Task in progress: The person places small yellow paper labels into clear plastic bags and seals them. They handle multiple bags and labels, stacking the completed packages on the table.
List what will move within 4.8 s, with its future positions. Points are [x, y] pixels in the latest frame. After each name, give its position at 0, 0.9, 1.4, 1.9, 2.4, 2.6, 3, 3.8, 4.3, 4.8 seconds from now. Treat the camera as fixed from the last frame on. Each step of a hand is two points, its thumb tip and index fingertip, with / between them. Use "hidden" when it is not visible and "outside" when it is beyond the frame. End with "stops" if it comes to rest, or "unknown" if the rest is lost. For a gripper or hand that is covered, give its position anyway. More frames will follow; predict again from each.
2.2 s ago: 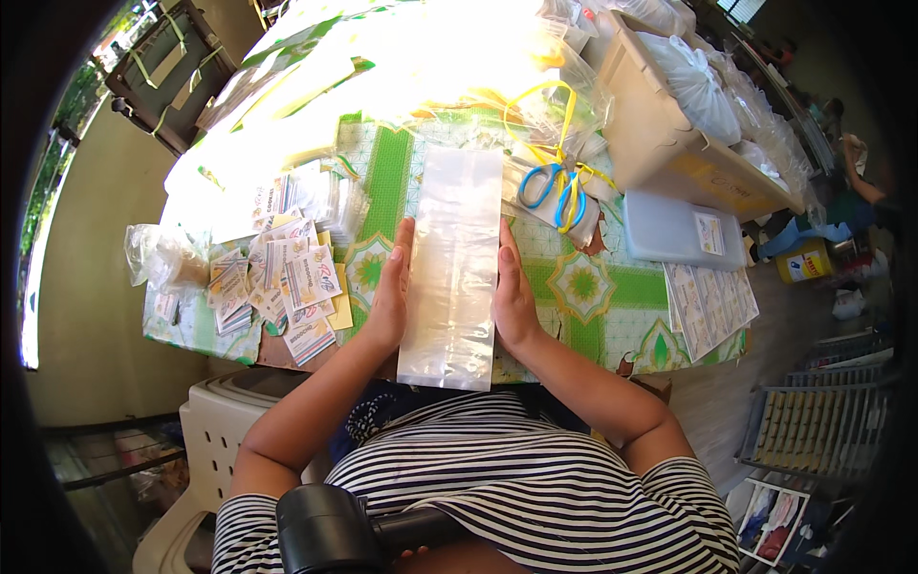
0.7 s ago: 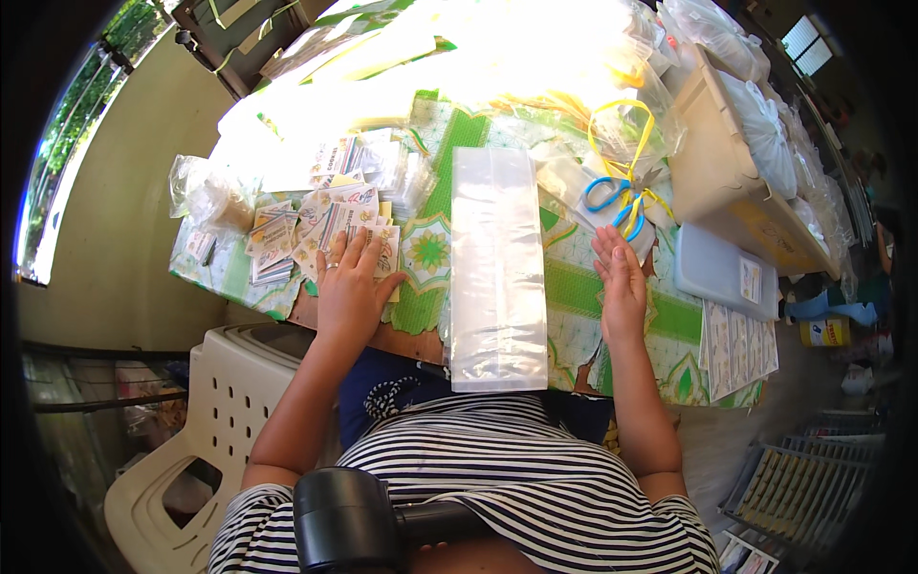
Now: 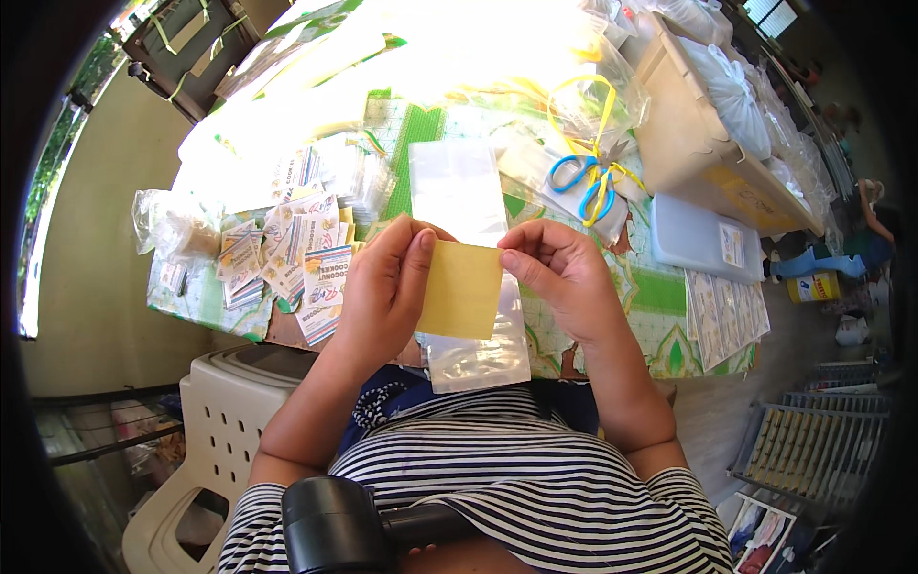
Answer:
Biscocho sticker label: [459, 290] [459, 298] [467, 290] [442, 285] [463, 263] [486, 255] [470, 223] [477, 255] [464, 280] [481, 273]
yellow backing paper: hidden hidden hidden hidden hidden hidden [402, 213] [411, 323] hidden hidden
left hand: [431, 235]/[443, 247] [461, 286]/[463, 233] [470, 285]/[470, 239] [445, 272]/[440, 228] [486, 281]/[465, 248] [484, 270]/[479, 260] [353, 213]/[358, 215] [447, 269]/[442, 273] [442, 295]/[427, 295] [410, 285]/[383, 242]
right hand: [502, 255]/[495, 243] [506, 269]/[502, 257] [504, 258]/[508, 248] [506, 261]/[504, 251] [498, 259]/[490, 260] [488, 264]/[481, 265] [513, 236]/[499, 239] [496, 251]/[516, 241] [484, 285]/[512, 276] [503, 265]/[525, 265]

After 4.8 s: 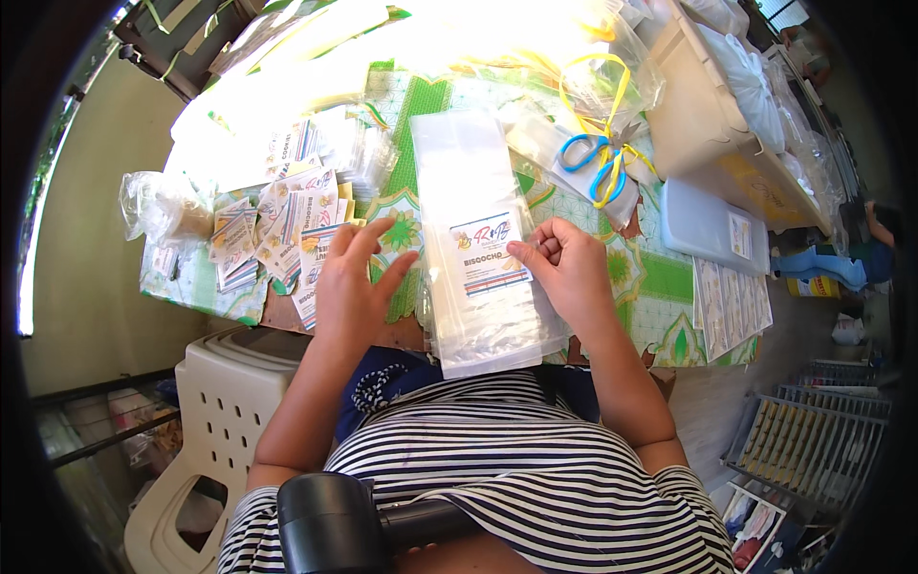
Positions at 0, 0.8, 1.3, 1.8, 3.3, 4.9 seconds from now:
Biscocho sticker label: [488, 254] [601, 252] stops
Biscocho sticker label: hidden hidden hidden [313, 224] [469, 263] [444, 259]
clear plastic bag: [482, 238] [584, 221] [586, 211] stops
left hand: [412, 265]/[385, 220] [342, 303]/[315, 252] [314, 263]/[293, 248] [310, 233]/[295, 206] [464, 272]/[466, 280] [438, 263]/[453, 266]
right hand: [511, 246]/[533, 246] [626, 235]/[635, 238] [636, 228]/[647, 225] [636, 230]/[644, 226] [521, 237]/[513, 224] [511, 256]/[502, 247]

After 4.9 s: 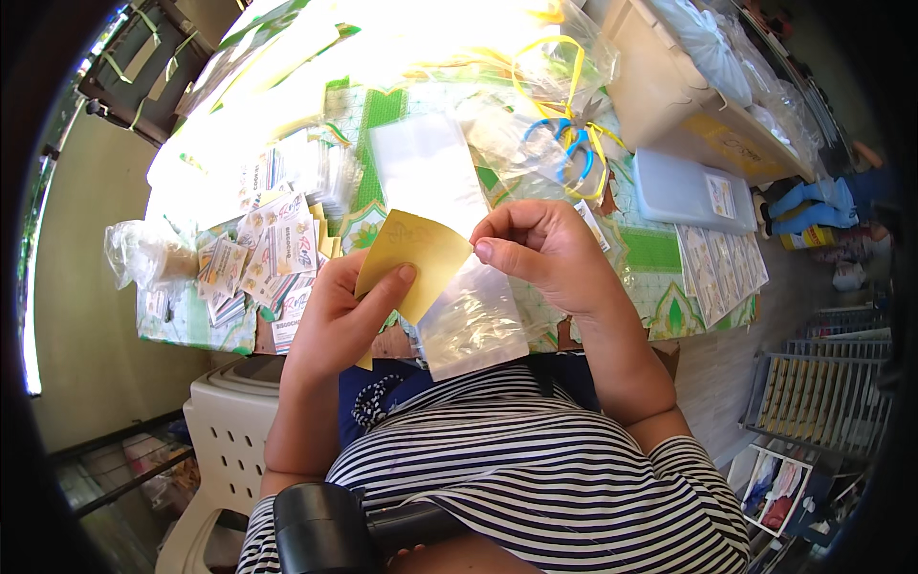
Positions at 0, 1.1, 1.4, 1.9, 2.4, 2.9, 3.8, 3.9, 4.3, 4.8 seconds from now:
Biscocho sticker label: [413, 264] [420, 263] [422, 253] [431, 214] [446, 215] [495, 186] [522, 188] [517, 194] [459, 215] [447, 242]
yellow backing paper: hidden hidden hidden hidden [422, 209] [336, 275] [328, 279] stops
left hand: [408, 269]/[425, 269] [417, 270]/[433, 273] [421, 262]/[434, 261] [391, 217]/[385, 215] [447, 234]/[441, 241] [348, 226]/[339, 206] [418, 279]/[378, 241] [426, 285]/[389, 246] [423, 246]/[410, 234] [428, 266]/[414, 272]
right hand: [478, 252]/[468, 243] [478, 264]/[472, 255] [483, 257]/[475, 249] [481, 243]/[480, 237] [478, 221]/[472, 224] [522, 192]/[500, 189] [528, 256]/[518, 204] [517, 268]/[512, 210] [478, 219]/[485, 221] [460, 249]/[489, 238]

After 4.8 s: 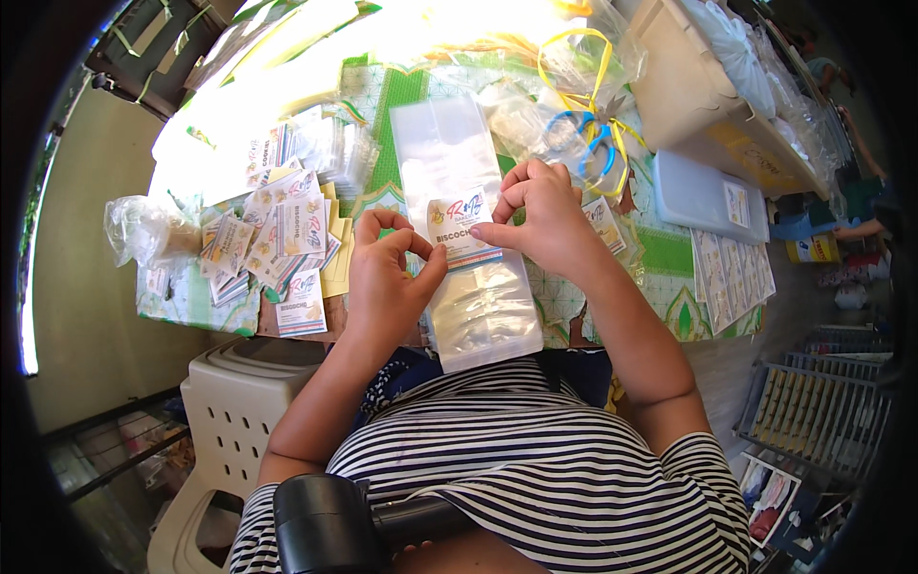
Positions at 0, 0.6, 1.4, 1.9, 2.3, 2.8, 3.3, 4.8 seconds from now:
Biscocho sticker label: [463, 230] [467, 237] [472, 245] [680, 100] [590, 225] hidden hidden hidden
Biscocho sticker label: hidden hidden hidden [304, 238] [298, 215] [448, 270] [443, 281] [452, 237]
clear plastic bag: [462, 230] [462, 230] [464, 231] [703, 124] [579, 203] [567, 179] stops
left hand: [443, 253]/[428, 259] [443, 264]/[433, 215] [363, 218]/[323, 185] [309, 235]/[300, 221] [289, 214]/[285, 209] [454, 233]/[445, 223] [455, 249]/[446, 240] [479, 238]/[464, 217]
right hand: [477, 238]/[506, 228] [478, 246]/[473, 219] [499, 367]/[481, 319] [758, 219]/[757, 187] [623, 276]/[624, 258] [511, 219]/[490, 220] [491, 251]/[485, 232] [491, 222]/[483, 223]

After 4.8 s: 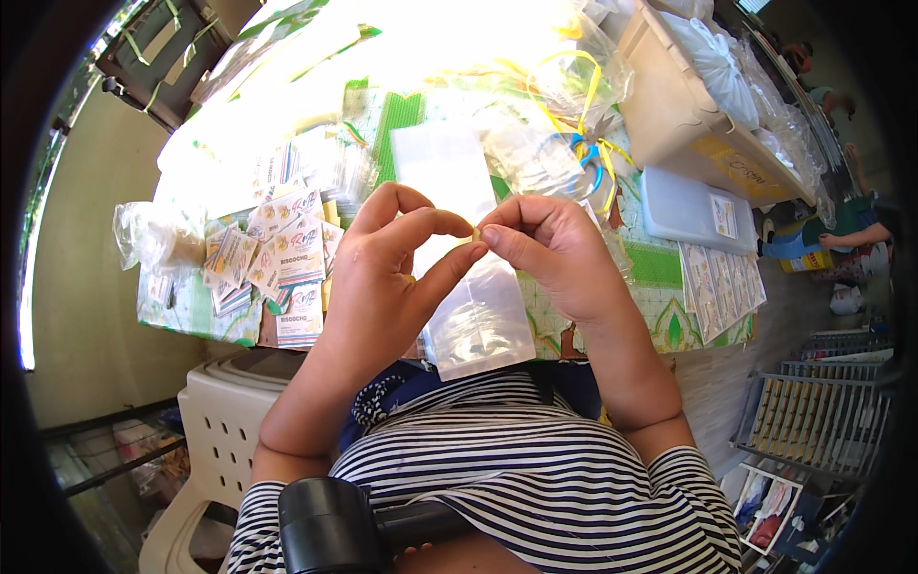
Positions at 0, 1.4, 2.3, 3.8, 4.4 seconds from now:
Biscocho sticker label: [448, 251] [460, 198] [467, 238] [484, 240] [566, 217]
clear plastic bag: hidden hidden [458, 247] [481, 233] [559, 204]
yellow backing paper: hidden [375, 222] hidden hidden [340, 272]
left hand: [472, 251]/[459, 232] [377, 209]/[342, 226] [435, 253]/[423, 254] [379, 247]/[363, 238] [314, 241]/[303, 233]
right hand: [484, 237]/[477, 238] [507, 211]/[499, 216] [486, 249]/[502, 250] [515, 233]/[527, 239] [588, 200]/[599, 200]

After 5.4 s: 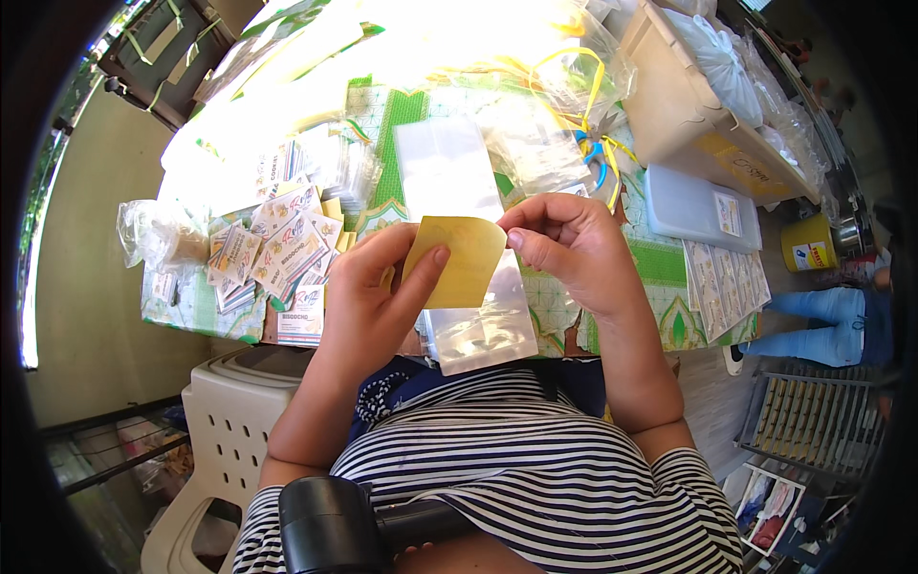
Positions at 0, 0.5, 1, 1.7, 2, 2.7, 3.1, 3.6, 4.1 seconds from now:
Biscocho sticker label: [455, 261] [459, 272] [462, 272] [455, 230] [486, 228] [463, 218] [482, 225] [464, 239] [459, 252]
yellow backing paper: hidden hidden hidden hidden hidden [366, 230] [357, 245] [347, 260] [340, 273]
left hand: [439, 252]/[422, 262] [448, 266]/[441, 254] [449, 270]/[445, 256] [421, 220]/[406, 217] [478, 256]/[469, 249] [348, 219]/[341, 235] [460, 256]/[452, 242] [438, 256]/[427, 259] [438, 272]/[422, 260]
right hand: [507, 238]/[497, 223] [504, 238]/[500, 225] [501, 235]/[507, 228] [502, 249]/[502, 243] [484, 251]/[483, 250] [519, 211]/[519, 217] [508, 201]/[501, 208] [481, 251]/[504, 245] [480, 262]/[510, 250]

